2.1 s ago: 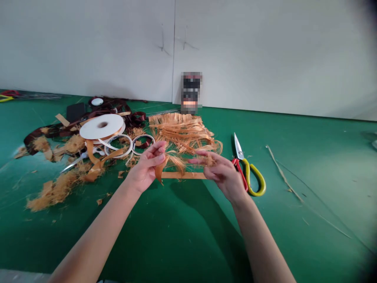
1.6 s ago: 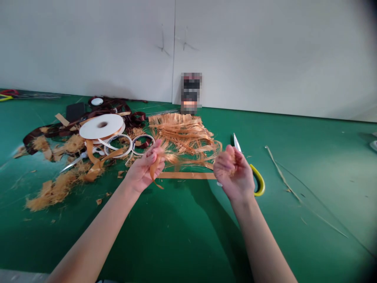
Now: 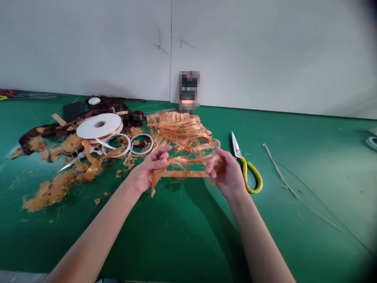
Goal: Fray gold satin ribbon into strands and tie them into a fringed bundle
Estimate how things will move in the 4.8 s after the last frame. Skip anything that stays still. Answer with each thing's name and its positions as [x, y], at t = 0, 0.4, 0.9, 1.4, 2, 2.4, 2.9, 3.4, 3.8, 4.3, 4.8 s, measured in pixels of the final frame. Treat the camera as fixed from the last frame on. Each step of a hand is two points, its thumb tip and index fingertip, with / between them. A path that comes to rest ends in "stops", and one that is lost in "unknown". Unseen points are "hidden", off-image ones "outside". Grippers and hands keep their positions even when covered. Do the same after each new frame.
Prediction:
frayed gold satin ribbon strip: [167, 163] [174, 162] [166, 158] [151, 149] [162, 158] [166, 160] [166, 159] [150, 167] stops
tangled clump of gold threads: hidden hidden hidden hidden [226, 157] [217, 155] [225, 167] [213, 188] [193, 190] [169, 192] [143, 195]
left hand: [166, 161]/[168, 148] [172, 166]/[174, 153] [159, 157]/[162, 144] [148, 144]/[148, 134] [159, 158]/[158, 143] [160, 162]/[163, 145] [168, 159]/[168, 149] [179, 184]/[176, 180] [183, 203]/[196, 204] [161, 196]/[172, 199] [136, 183]/[143, 190]
right hand: [217, 147]/[210, 164] [197, 161]/[196, 146] [233, 144]/[235, 165] [215, 159]/[202, 152] [230, 147]/[215, 139] [204, 155]/[208, 163] [224, 152]/[226, 161] [222, 182]/[212, 178] [193, 206]/[189, 197] [233, 198]/[230, 195] [205, 194]/[204, 191]

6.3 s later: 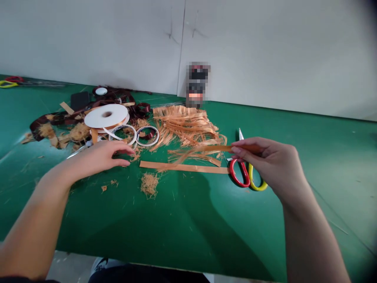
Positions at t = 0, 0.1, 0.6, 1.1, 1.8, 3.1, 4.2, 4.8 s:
frayed gold satin ribbon strip: [207, 149] [207, 149] [207, 152] [203, 158] [189, 156] [205, 136] [208, 134] [200, 136]
small tuft of gold threads: hidden hidden hidden hidden hidden [175, 154] [178, 153] [164, 143]
right hand: [233, 148]/[234, 146] [233, 150]/[234, 146] [230, 153]/[233, 150] [225, 158]/[227, 156] [209, 160]/[211, 158] [222, 130]/[224, 130] [230, 132]/[231, 132] [221, 136]/[221, 135]

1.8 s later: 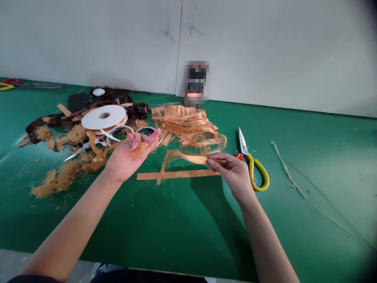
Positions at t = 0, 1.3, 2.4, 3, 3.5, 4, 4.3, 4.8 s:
frayed gold satin ribbon strip: [188, 157] [204, 136] [207, 134] [199, 137] [206, 134] [210, 137] [203, 139] [201, 140]
small tuft of gold threads: hidden [174, 155] [177, 153] [162, 143] [139, 144] [146, 149] [150, 152] [156, 157]
left hand: [141, 132]/[133, 150] [160, 126]/[166, 135] [166, 141]/[174, 142] [160, 134]/[150, 142] [144, 130]/[128, 127] [158, 146]/[161, 146] [150, 136]/[145, 145] [159, 137]/[149, 143]
right hand: [209, 161]/[210, 159] [221, 130]/[223, 129] [230, 132]/[231, 132] [220, 136]/[221, 135] [229, 134]/[226, 133] [234, 134]/[230, 133] [225, 136]/[220, 135] [223, 136]/[220, 135]

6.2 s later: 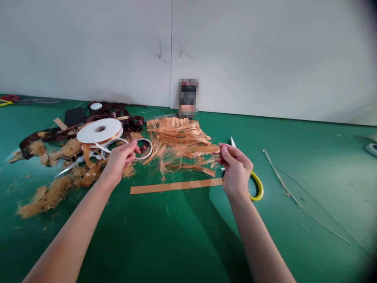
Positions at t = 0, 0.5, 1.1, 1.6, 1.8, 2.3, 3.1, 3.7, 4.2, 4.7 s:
frayed gold satin ribbon strip: [197, 149] [202, 149] [189, 155] [195, 150] [188, 152] [191, 151] [187, 152] [201, 148] [202, 150] [198, 152]
left hand: [137, 141]/[138, 154] [143, 153]/[136, 160] [143, 145]/[145, 153] [141, 151]/[138, 157] [125, 134]/[115, 147] [146, 156]/[147, 161] [131, 139]/[129, 155] [119, 132]/[119, 146] [142, 151]/[139, 157] [136, 142]/[131, 149]
right hand: [224, 147]/[222, 145] [231, 146]/[230, 144] [206, 150]/[206, 147] [219, 146]/[218, 145] [208, 148]/[207, 147] [214, 148]/[213, 147] [207, 150]/[207, 152] [225, 147]/[224, 148] [224, 147]/[224, 149] [217, 148]/[217, 150]

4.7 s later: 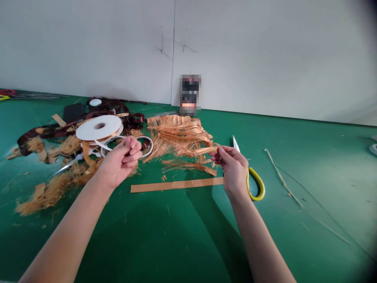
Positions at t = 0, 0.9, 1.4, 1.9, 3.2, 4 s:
frayed gold satin ribbon strip: [200, 151] [196, 153] [196, 156] [198, 150] [192, 159] [194, 158]
left hand: [137, 140]/[131, 147] [147, 154]/[134, 155] [162, 170]/[164, 181] [134, 140]/[138, 134] [169, 172]/[171, 179] [161, 165]/[157, 170]
right hand: [220, 147]/[220, 149] [214, 150]/[214, 151] [214, 150]/[214, 151] [215, 150]/[215, 152] [208, 151]/[206, 152] [212, 150]/[210, 152]

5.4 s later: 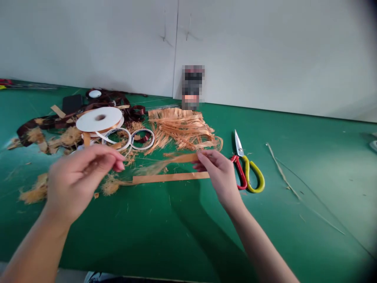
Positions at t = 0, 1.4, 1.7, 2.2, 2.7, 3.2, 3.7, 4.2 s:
frayed gold satin ribbon strip: [176, 160] [183, 176] [182, 171] [185, 161] [185, 161] [185, 161] [185, 161] [179, 163]
unfrayed gold satin ribbon strip: [178, 177] [178, 177] [178, 177] [178, 177] [178, 177] [178, 177] [178, 177] [176, 193]
right hand: [199, 153]/[197, 156] [196, 198]/[191, 206] [209, 203]/[206, 210] [273, 190]/[264, 203] [234, 218]/[223, 204] [228, 241]/[217, 230] [215, 171]/[215, 164] [195, 165]/[194, 168]

